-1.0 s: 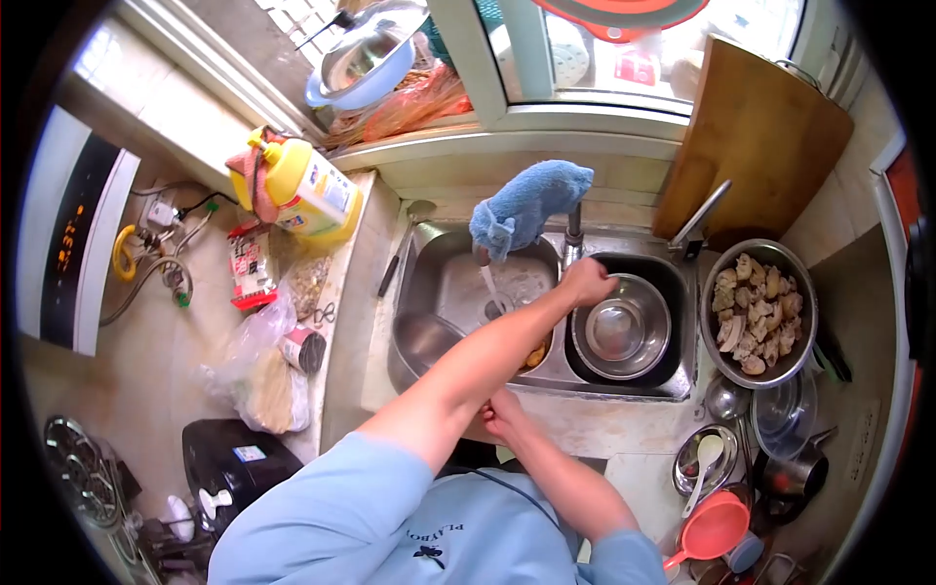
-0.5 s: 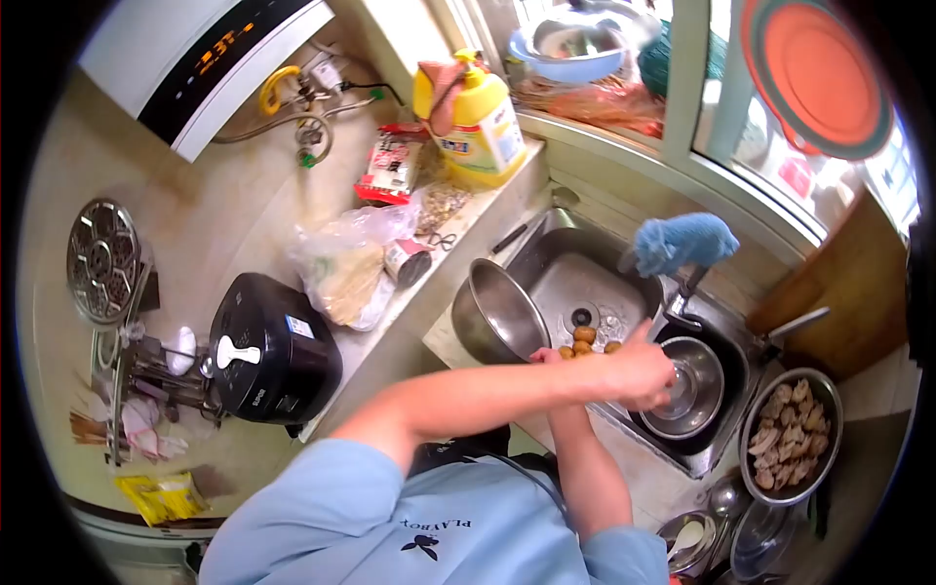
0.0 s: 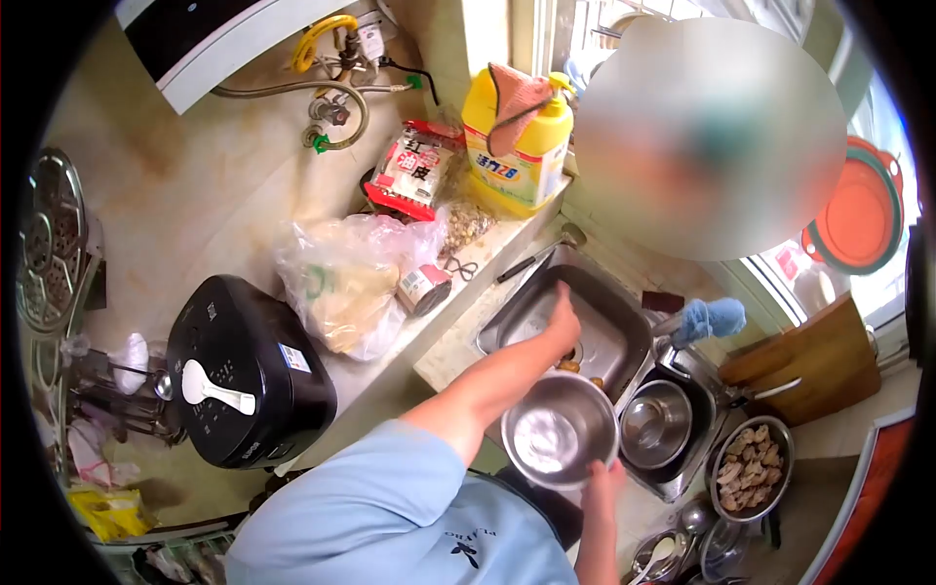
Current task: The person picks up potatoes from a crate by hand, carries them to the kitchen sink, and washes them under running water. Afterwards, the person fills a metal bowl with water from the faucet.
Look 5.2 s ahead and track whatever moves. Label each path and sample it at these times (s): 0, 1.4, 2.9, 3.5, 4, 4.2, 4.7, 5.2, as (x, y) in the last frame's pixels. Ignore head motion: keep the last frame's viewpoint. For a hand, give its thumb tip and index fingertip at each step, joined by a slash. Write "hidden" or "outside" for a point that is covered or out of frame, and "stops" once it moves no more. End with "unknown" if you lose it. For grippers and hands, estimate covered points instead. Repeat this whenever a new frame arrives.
large steel bowl: (560, 430) (635, 474) (624, 473) (604, 371) (598, 385) (606, 385) (604, 384) (598, 383)
left hand: (595, 348)/(582, 334) (566, 328)/(570, 338) (680, 391)/(685, 373) (543, 321)/(535, 326) (530, 341)/(527, 329) (569, 333)/(567, 339) (554, 335)/(538, 331) (564, 315)/(546, 316)
right hand: (593, 466)/(597, 456) (658, 421)/(653, 418) (638, 502)/(637, 506) (617, 411)/(620, 408) (611, 422)/(616, 413) (620, 420)/(626, 415) (615, 419)/(625, 413) (612, 418)/(626, 413)

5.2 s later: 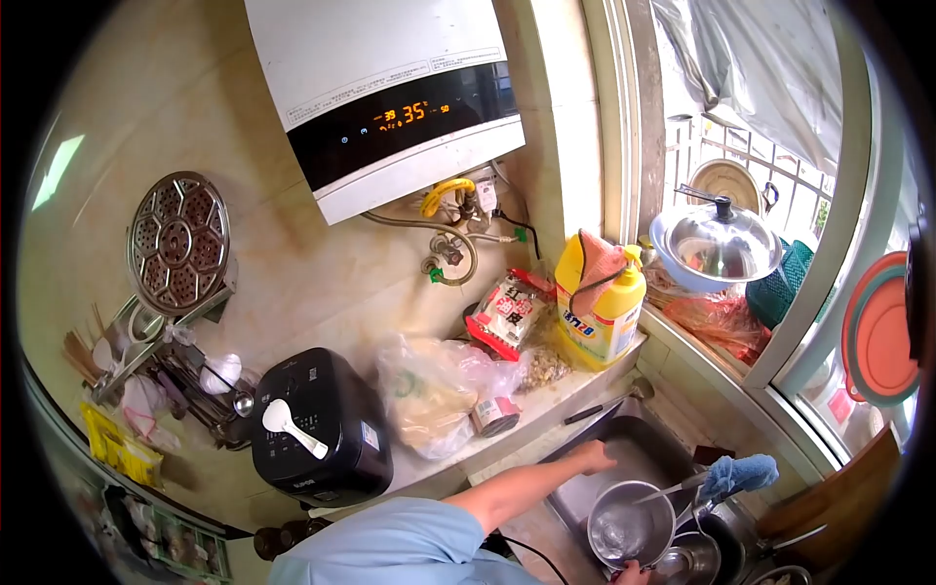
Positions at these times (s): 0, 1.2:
left hand: (615, 461)/(599, 459) (576, 470)/(575, 470)

